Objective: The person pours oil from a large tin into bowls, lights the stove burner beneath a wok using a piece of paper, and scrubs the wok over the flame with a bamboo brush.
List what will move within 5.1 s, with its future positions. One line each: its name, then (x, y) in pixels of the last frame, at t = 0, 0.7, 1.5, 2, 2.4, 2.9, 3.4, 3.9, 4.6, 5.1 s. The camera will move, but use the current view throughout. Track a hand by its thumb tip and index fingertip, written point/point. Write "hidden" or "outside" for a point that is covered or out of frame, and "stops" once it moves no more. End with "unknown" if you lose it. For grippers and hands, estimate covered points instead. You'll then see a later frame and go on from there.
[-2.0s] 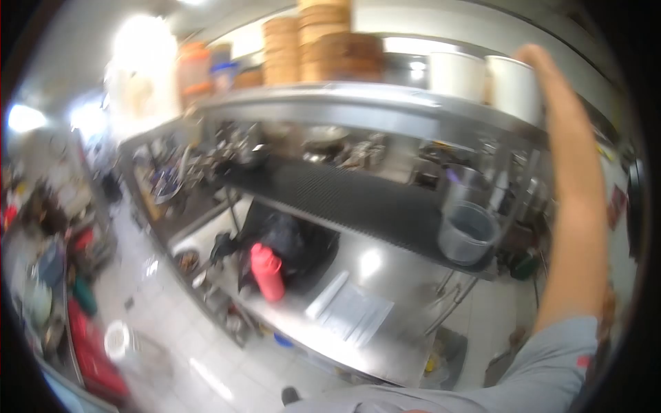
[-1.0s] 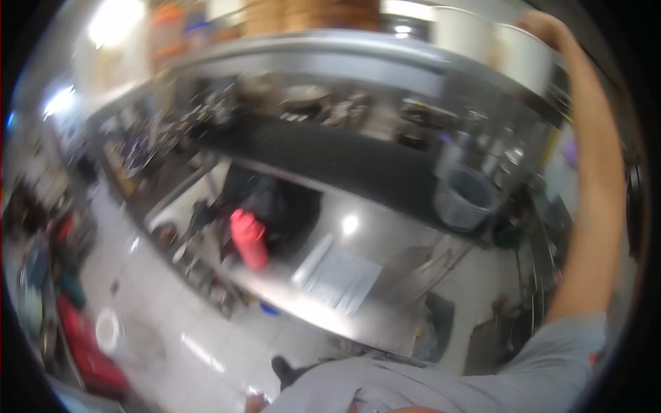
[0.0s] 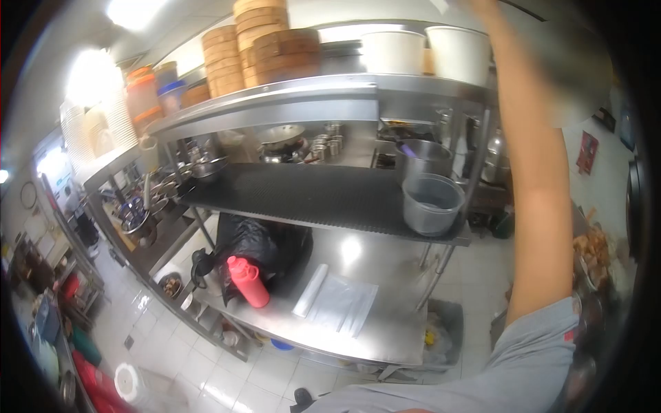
white paper tissue: (438, 5) (185, 409) (130, 355) (100, 341) (92, 280) (107, 268) (125, 240) (156, 214) (193, 177) (215, 166)
left hand: (280, 397)/(271, 392) (176, 408)/(172, 399) (120, 355)/(129, 352) (94, 340)/(93, 341) (83, 274)/(84, 273) (97, 272)/(99, 272) (124, 239)/(128, 240) (149, 210)/(157, 211) (195, 171)/(195, 173) (212, 160)/(218, 164)
right hand: outside (163, 392)/(167, 395) (123, 346)/(125, 351) (93, 331)/(94, 331) (92, 273)/(94, 274) (112, 251)/(113, 251) (121, 234)/(124, 232) (153, 209)/(154, 213) (192, 178)/(194, 176) (214, 164)/(215, 164)

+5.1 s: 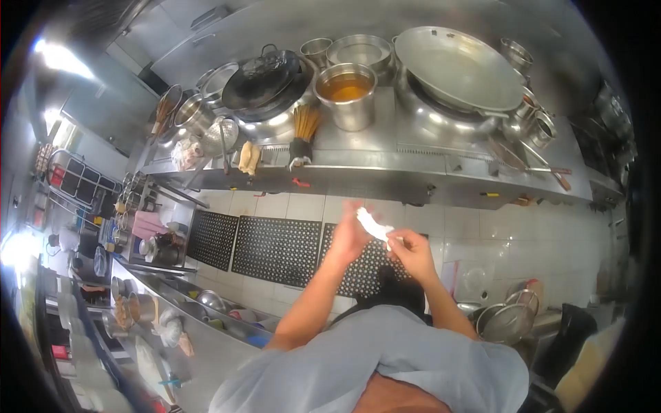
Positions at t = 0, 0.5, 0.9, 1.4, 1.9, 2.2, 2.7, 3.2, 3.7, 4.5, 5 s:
white paper tissue: (375, 227) (337, 38) (393, 54) (400, 55) (351, 34) (294, 42) (269, 91) (254, 91) (255, 93) (256, 96) (247, 83)
black wok: (261, 81) (261, 81) (261, 81) (261, 81) (258, 78) (248, 62) (242, 59) (247, 58) (256, 71) (254, 50) (251, 48)
left hand: (347, 203)/(363, 202) (259, 226)/(267, 229) (229, 170)/(232, 173) (243, 106)/(242, 101) (241, 102)/(236, 101) (212, 70)/(209, 73) (203, 63)/(202, 67) (214, 67)/(211, 71) (238, 94)/(232, 95) (220, 55)/(217, 57) (222, 52)/(218, 55)
right hand: (391, 242)/(389, 236) (326, 54)/(339, 46) (371, 57)/(382, 64) (379, 57)/(388, 63) (355, 39)/(358, 37) (299, 46)/(305, 45) (276, 90)/(275, 90) (263, 87)/(267, 84) (266, 196)/(268, 199) (257, 101)/(259, 101) (263, 100)/(266, 103)

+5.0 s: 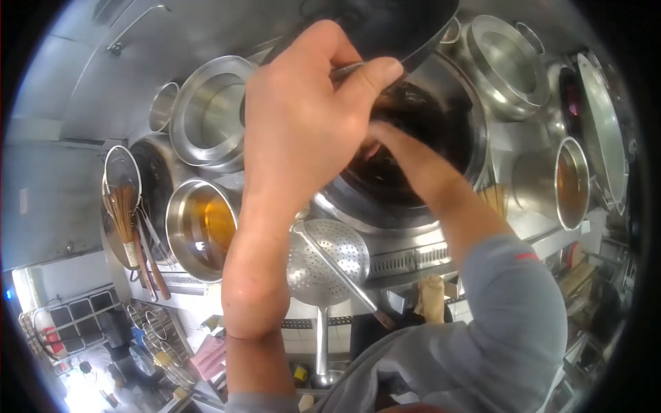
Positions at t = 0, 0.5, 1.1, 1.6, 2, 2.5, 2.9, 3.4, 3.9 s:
white paper tissue: (397, 151) (457, 160) hidden hidden hidden hidden hidden hidden hidden
black wok: (377, 26) (388, 75) (419, 194) (416, 191) (395, 204) (419, 191) (429, 185) (434, 156) (427, 159)
left hand: (394, 70)/(347, 79) (434, 162)/(402, 159) (453, 264)/(436, 259) (446, 263)/(426, 256) (452, 267)/(430, 257) (453, 262)/(432, 255) (450, 283)/(430, 284) (449, 274)/(424, 286) (447, 266)/(430, 269)
right hand: (352, 137)/(350, 136) (458, 188)/(448, 186) (410, 310)/(408, 312) (379, 282)/(369, 280) (432, 294)/(426, 294) (467, 270)/(458, 266) (452, 260)/(454, 255) (465, 267)/(461, 261) (461, 267)/(460, 260)

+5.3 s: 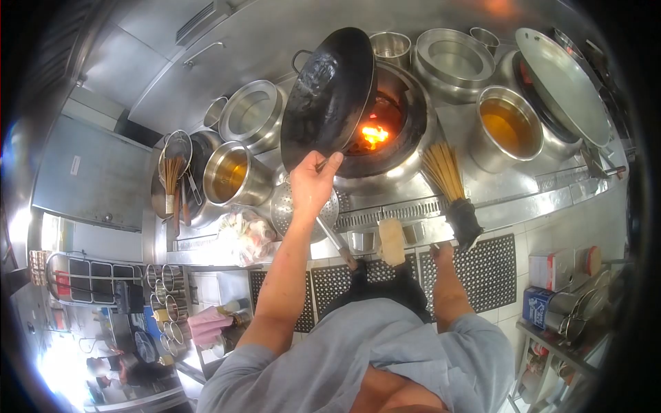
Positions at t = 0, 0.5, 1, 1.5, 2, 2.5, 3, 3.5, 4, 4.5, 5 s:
black wok: (328, 101) (328, 103) (321, 98) (314, 104) stops
left hand: (339, 155)/(325, 171) (339, 156)/(324, 172) (324, 149)/(312, 166) (316, 151)/(304, 169) (314, 150)/(302, 167) stops
right hand: (439, 238)/(438, 237) (442, 240)/(439, 239) (365, 253)/(363, 255) (362, 252)/(357, 252) (359, 255)/(358, 252) (364, 255)/(360, 251) (353, 260)/(355, 254) (355, 259)/(358, 256) stops

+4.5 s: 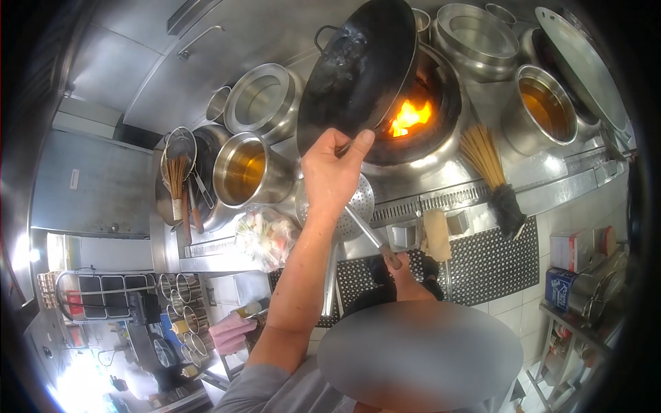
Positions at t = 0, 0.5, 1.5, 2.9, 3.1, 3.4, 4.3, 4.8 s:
black wok: (357, 77) (357, 77) (356, 77) (374, 93) (382, 90) (383, 91) stops
right hand: (394, 248)/(390, 244) (391, 248)/(392, 247) (391, 250)/(389, 249) (486, 230)/(479, 229) (471, 231)/(475, 221) (478, 229)/(477, 223) (540, 214)/(529, 215) (421, 278)/(412, 257)

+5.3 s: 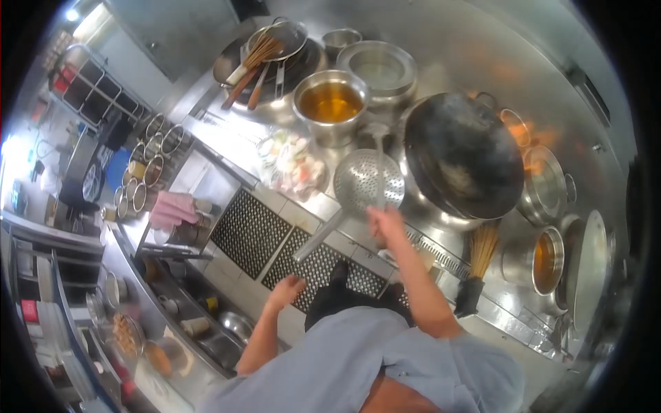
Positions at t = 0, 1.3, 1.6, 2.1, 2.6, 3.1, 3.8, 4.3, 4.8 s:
long steel ladle: (380, 181) (500, 128) (467, 75) (503, 101) (563, 192) (558, 207) (534, 196) (549, 270) (545, 280)
left hand: (304, 283)/(299, 283) (467, 119)/(467, 121) (492, 111)/(488, 114) (510, 146)/(506, 147) (462, 138)/(457, 142) (475, 136)/(472, 137) (498, 155)/(491, 155) (460, 164)/(461, 160) (460, 220)/(459, 212)
right hand: (372, 211)/(371, 215) (518, 183)/(506, 167) (468, 138)/(466, 134) (481, 167)/(478, 168) (545, 202)/(542, 204) (566, 221)/(562, 215) (524, 260)/(523, 245) (525, 311)/(541, 300) (464, 293)/(486, 283)

